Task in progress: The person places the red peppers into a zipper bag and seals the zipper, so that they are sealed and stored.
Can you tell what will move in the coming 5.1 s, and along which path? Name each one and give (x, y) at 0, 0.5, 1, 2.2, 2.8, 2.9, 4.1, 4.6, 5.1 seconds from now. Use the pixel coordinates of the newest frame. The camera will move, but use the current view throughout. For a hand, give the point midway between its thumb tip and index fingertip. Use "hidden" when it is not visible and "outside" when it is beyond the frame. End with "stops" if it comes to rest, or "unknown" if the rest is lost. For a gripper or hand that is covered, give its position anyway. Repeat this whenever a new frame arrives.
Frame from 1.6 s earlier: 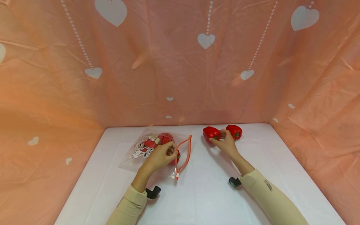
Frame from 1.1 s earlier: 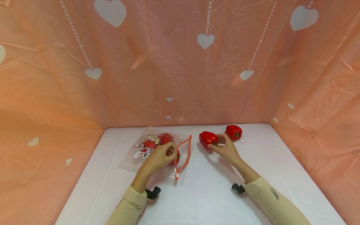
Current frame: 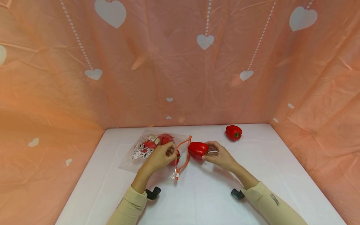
red bell pepper: (198, 150) (191, 151) (188, 152) (180, 156) (177, 158) (176, 158) (168, 161) (166, 163) (166, 163)
right hand: (202, 151) (195, 153) (194, 152) (184, 156) (181, 158) (181, 158) (174, 160) (182, 158) (197, 150)

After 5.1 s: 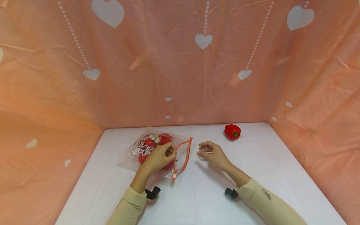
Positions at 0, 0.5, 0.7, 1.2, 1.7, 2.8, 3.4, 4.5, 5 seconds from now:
red bell pepper: (232, 132) (232, 132) (232, 132) (231, 131) (232, 131) (232, 131) (233, 131) (223, 135) (213, 140)
right hand: (196, 150) (211, 142) (215, 139) (225, 132) (231, 128) (234, 132) (234, 132) (225, 137) (215, 142)

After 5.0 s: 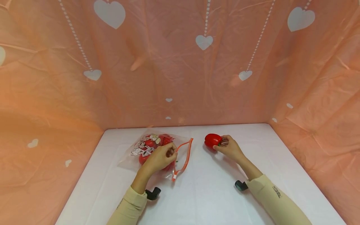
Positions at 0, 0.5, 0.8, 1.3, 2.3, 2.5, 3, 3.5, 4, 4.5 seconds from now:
red bell pepper: (213, 141) (204, 148) (198, 151) (192, 152) (183, 155) (181, 155) (180, 154) (178, 153) (175, 151) (173, 149)
right hand: (216, 142) (206, 150) (201, 154) (194, 155) (184, 157) (186, 156) (185, 157) (182, 157) (179, 157) (183, 159)

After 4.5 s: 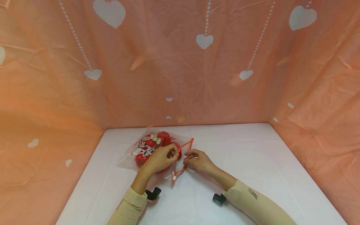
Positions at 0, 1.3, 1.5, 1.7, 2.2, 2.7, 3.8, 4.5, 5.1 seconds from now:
left hand: (176, 156) (171, 168) (168, 173) (166, 177) (160, 186) (162, 187) (165, 183) (168, 182) (170, 181)
right hand: (183, 159) (181, 177) (181, 179) (179, 181) (175, 183) stops

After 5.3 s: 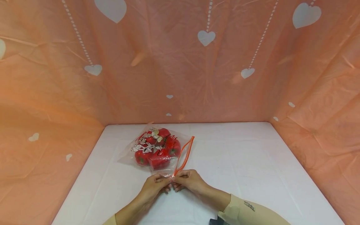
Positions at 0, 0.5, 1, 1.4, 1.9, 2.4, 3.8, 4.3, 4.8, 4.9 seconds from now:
right hand: (170, 181) (169, 180) (171, 176) (173, 170) (175, 165) (177, 161) (181, 154) (182, 150) (184, 146) (184, 145)

